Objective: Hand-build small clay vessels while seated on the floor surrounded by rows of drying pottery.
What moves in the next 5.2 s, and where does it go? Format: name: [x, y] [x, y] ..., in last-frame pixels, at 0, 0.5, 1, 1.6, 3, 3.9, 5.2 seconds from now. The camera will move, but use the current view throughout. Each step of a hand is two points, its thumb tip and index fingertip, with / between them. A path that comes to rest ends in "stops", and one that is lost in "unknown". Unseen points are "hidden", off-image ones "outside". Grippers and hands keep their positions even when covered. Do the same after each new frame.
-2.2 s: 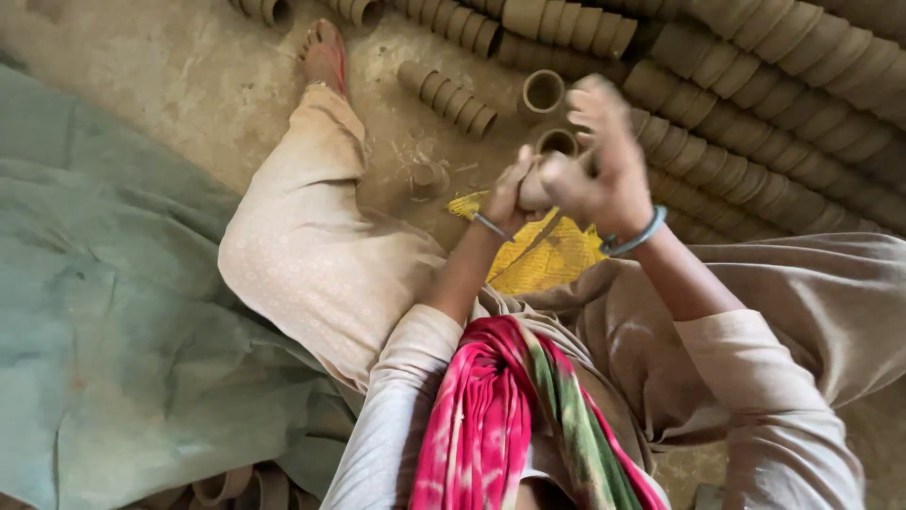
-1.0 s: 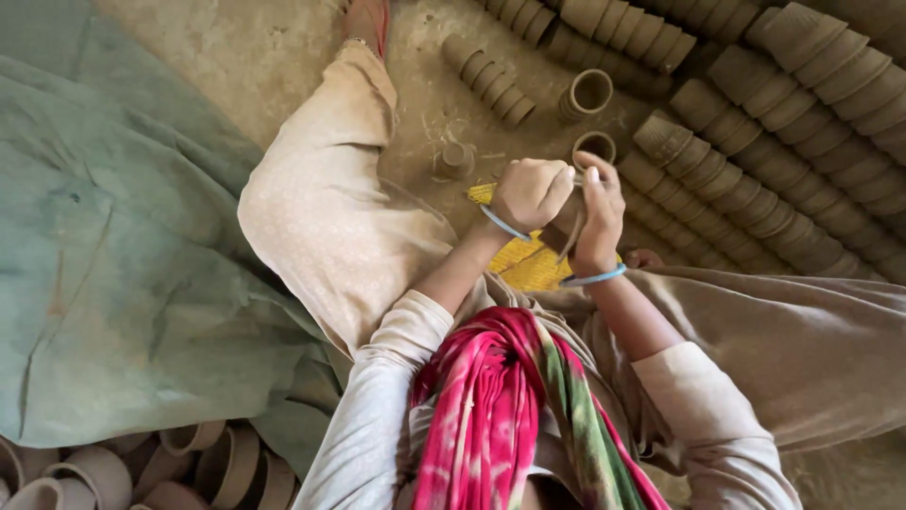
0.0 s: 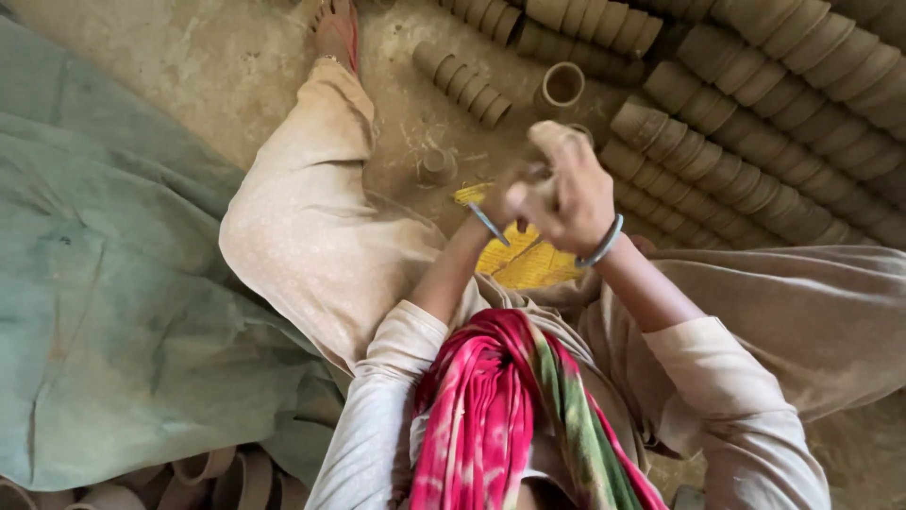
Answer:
sandpaper sheet: [545, 193] [585, 168] [561, 162] hidden [567, 192] [615, 189] [621, 132]
small clay cup: [535, 187] [534, 198] [529, 199] [512, 200] [552, 210] [431, 156] [446, 151]
small clay cup: [574, 141] [574, 141] [574, 141] [574, 141] [574, 141] [574, 141] [544, 158]
left hand: [546, 172]/[552, 183] [514, 163]/[535, 182] [532, 191]/[533, 174] [543, 208]/[548, 177] [527, 174]/[549, 188] [441, 156]/[432, 141] [524, 130]/[547, 142]
right hand: [524, 180]/[542, 131] [591, 114]/[601, 98] [537, 151]/[557, 103] [504, 237]/[490, 196] [573, 139]/[563, 135] [653, 126]/[636, 117] [596, 132]/[640, 76]

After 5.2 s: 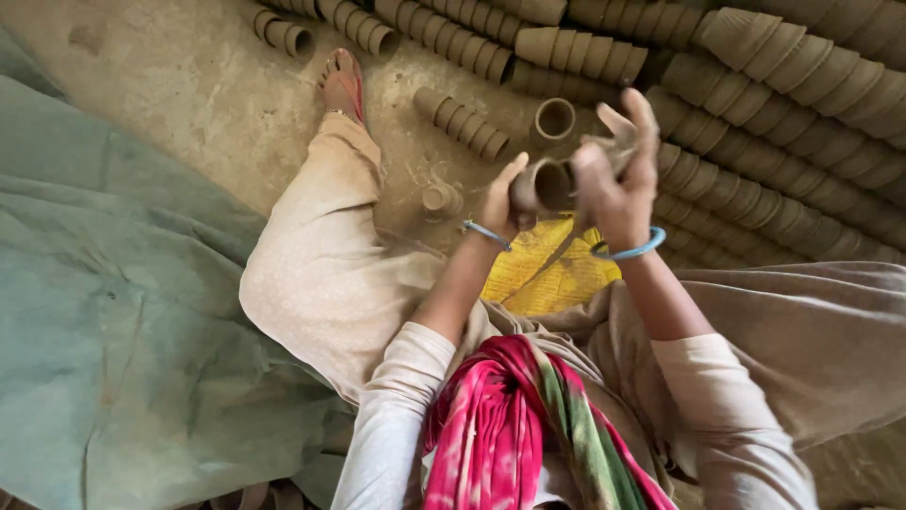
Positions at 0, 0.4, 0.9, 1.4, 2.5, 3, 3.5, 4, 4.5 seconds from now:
sandpaper sheet: [606, 163] [535, 213] [529, 225] [553, 192] [528, 175] [588, 180] [559, 194] [531, 207] [551, 192]
small clay cup: [542, 186] [529, 206] [529, 204] [528, 202] hidden [529, 208] [528, 214] [531, 211] [534, 207]
left hand: [519, 161]/[543, 171] [520, 184]/[531, 193] [531, 191]/[535, 184] [518, 178]/[516, 184] [530, 189]/[541, 185] [508, 174]/[527, 196] [508, 179]/[530, 194] [523, 189]/[527, 190] [521, 178]/[524, 186]
right hand: [580, 166]/[620, 108] [514, 221]/[524, 168] [506, 262]/[490, 222] [539, 179]/[537, 147] [502, 171]/[528, 113] [583, 148]/[600, 114] [556, 156]/[567, 123] [507, 241]/[498, 203] [533, 181]/[532, 148]

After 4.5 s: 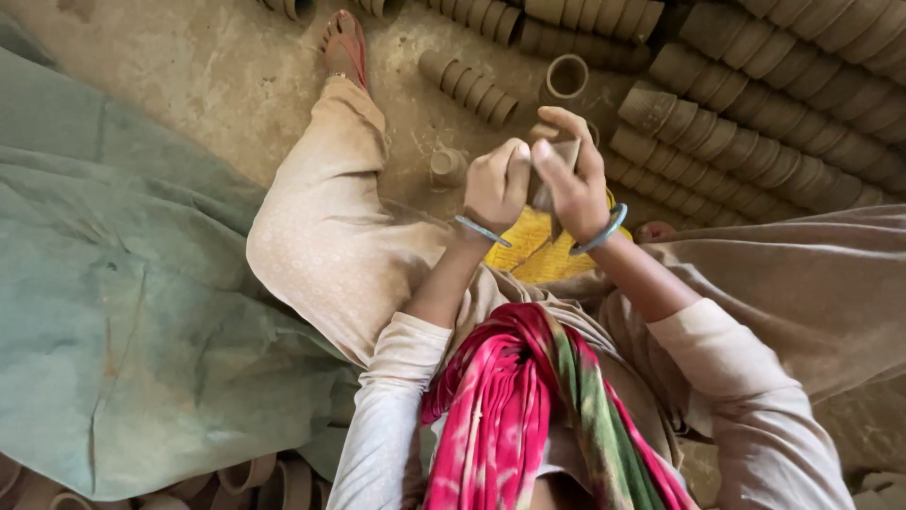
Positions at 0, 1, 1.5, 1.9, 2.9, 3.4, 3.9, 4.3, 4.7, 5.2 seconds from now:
sandpaper sheet: [555, 170] [568, 198] [583, 193] [603, 181] [632, 176] [556, 217] [539, 210] [556, 207] [540, 191] hidden
small clay cup: [538, 184] [534, 181] [431, 154] [433, 157] [437, 165] stops
small clay cup: [573, 141] [573, 141] [573, 141] [573, 141] [540, 151] [550, 184] [540, 196] [526, 200] [532, 191] hidden
left hand: [524, 156]/[527, 164] [501, 145]/[527, 152] [449, 156]/[425, 126] [484, 152]/[469, 123] [523, 132]/[542, 137] [557, 167]/[562, 178] [555, 176]/[561, 177] [533, 168]/[528, 178] [553, 187]/[556, 182] [537, 185]/[542, 183]
right hand: [536, 159]/[535, 124] [564, 138]/[551, 137] [594, 133]/[581, 128] [630, 121]/[617, 110] [662, 114]/[660, 98] [557, 179]/[557, 148] [515, 233]/[510, 183] [558, 149]/[538, 139] [515, 177]/[528, 133] [478, 227]/[482, 180]

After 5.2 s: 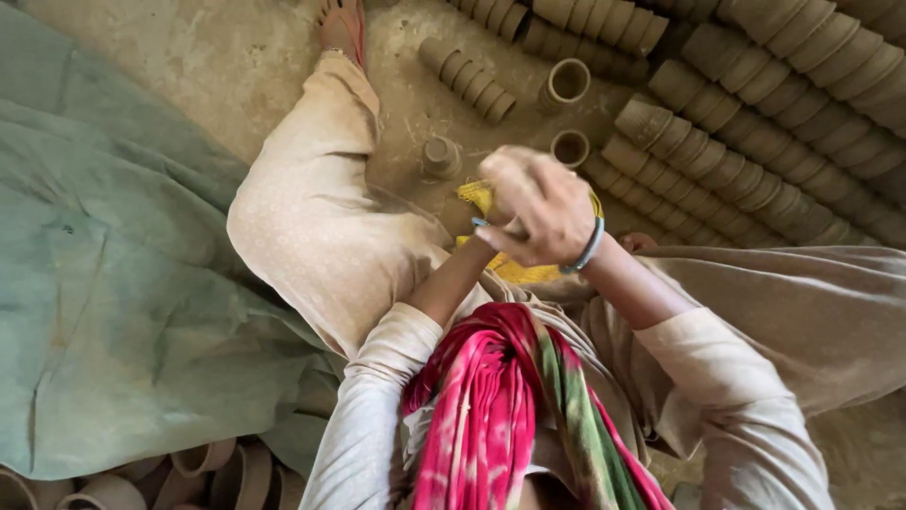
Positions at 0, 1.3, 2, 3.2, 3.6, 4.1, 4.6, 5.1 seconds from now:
sandpaper sheet: hidden [556, 199] [591, 195] [572, 198] [564, 188] [562, 190] [557, 187] [572, 200]
small clay cup: hidden [544, 198] [509, 162] [545, 165] [541, 165] [538, 161] [533, 159] [538, 174]
left hand: [537, 182]/[542, 180] [536, 167]/[537, 174] [472, 130]/[509, 140] [538, 164]/[529, 179] [533, 160]/[530, 182] [532, 161]/[528, 182] [529, 159]/[519, 184] [522, 155]/[526, 156]
right hand: [484, 218]/[497, 170] [557, 154]/[560, 121] [612, 136]/[589, 131] [554, 173]/[567, 142] [541, 175]/[556, 142] [545, 167]/[559, 145] [540, 164]/[552, 147] [566, 147]/[556, 158]

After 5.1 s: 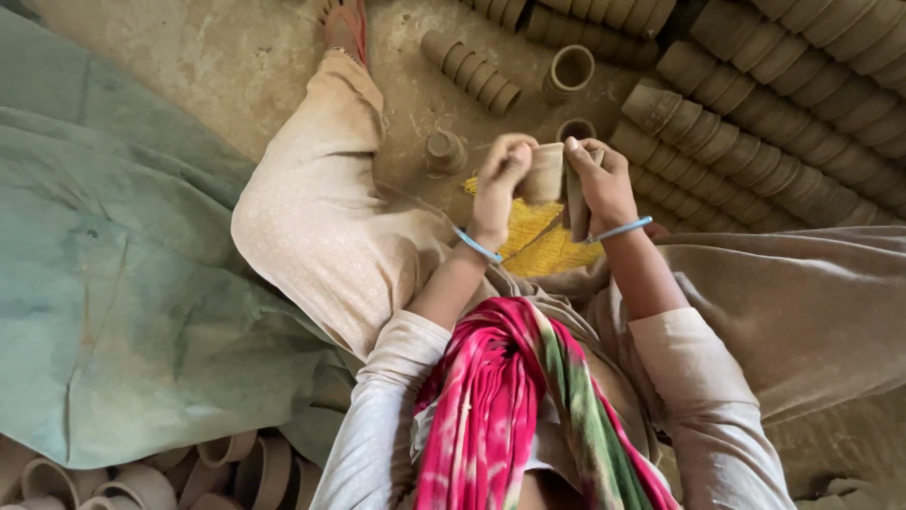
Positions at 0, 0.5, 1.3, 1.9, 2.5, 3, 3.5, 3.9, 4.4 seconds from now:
sandpaper sheet: [579, 195] [580, 200] [656, 187] [645, 187] [563, 173] [586, 183] [553, 209] [571, 158] [569, 148]
small clay cup: [541, 171] [440, 125] [444, 145] stops
small clay cup: [576, 133] [576, 133] [576, 133] [573, 142] [492, 110] [525, 145] [537, 194] stops
left hand: [526, 152]/[530, 153] [455, 133]/[433, 93] [562, 162]/[561, 125] [563, 152]/[545, 131] [478, 100]/[484, 93] [505, 115]/[519, 135] [551, 171]/[563, 181] [536, 141]/[537, 150] [538, 171]/[538, 185]
right hand: [572, 142]/[563, 153] [569, 150]/[564, 147] [696, 124]/[681, 112] [659, 126]/[659, 113] [573, 189]/[582, 155] [567, 155]/[603, 108] [524, 226]/[530, 174] [544, 165]/[554, 101] [545, 124]/[556, 80]

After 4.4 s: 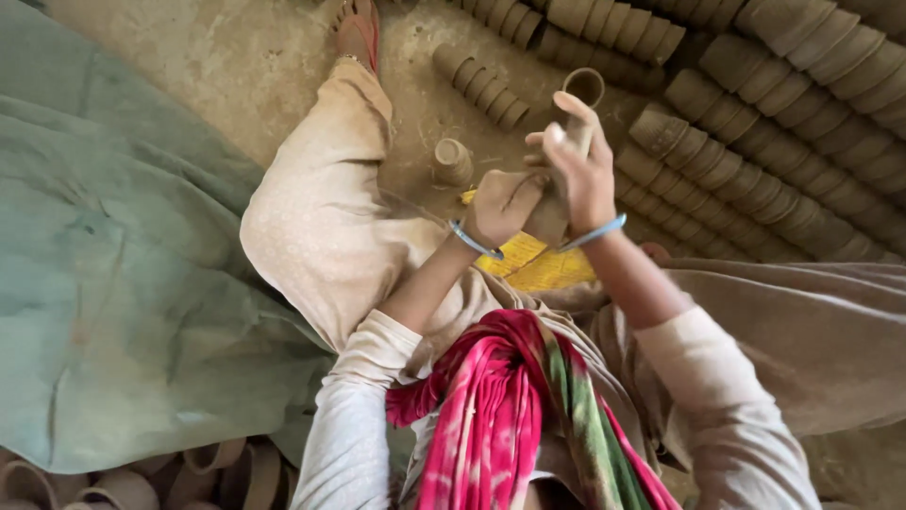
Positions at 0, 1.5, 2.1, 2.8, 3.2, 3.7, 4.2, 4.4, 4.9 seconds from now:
sandpaper sheet: [569, 163] [529, 225] [559, 187] [553, 183] [547, 173] [515, 206] [557, 158] [555, 155] [569, 175]
small clay cup: [545, 210] hidden hidden [529, 194] [530, 202] [501, 188] [532, 203] stops
left hand: [537, 184]/[536, 198] [514, 168]/[526, 169] [524, 168]/[529, 168] [524, 163]/[518, 173] [531, 170]/[544, 172] [524, 179]/[531, 161] [519, 172]/[515, 192] [516, 164]/[528, 171] [517, 182]/[520, 166]
right hand: [547, 138]/[558, 97] [505, 264]/[491, 199] [531, 186]/[548, 127] [538, 161]/[543, 122] [531, 149]/[550, 104] [487, 196]/[503, 140] [566, 105]/[567, 93] [538, 134]/[574, 80] [486, 234]/[490, 184]

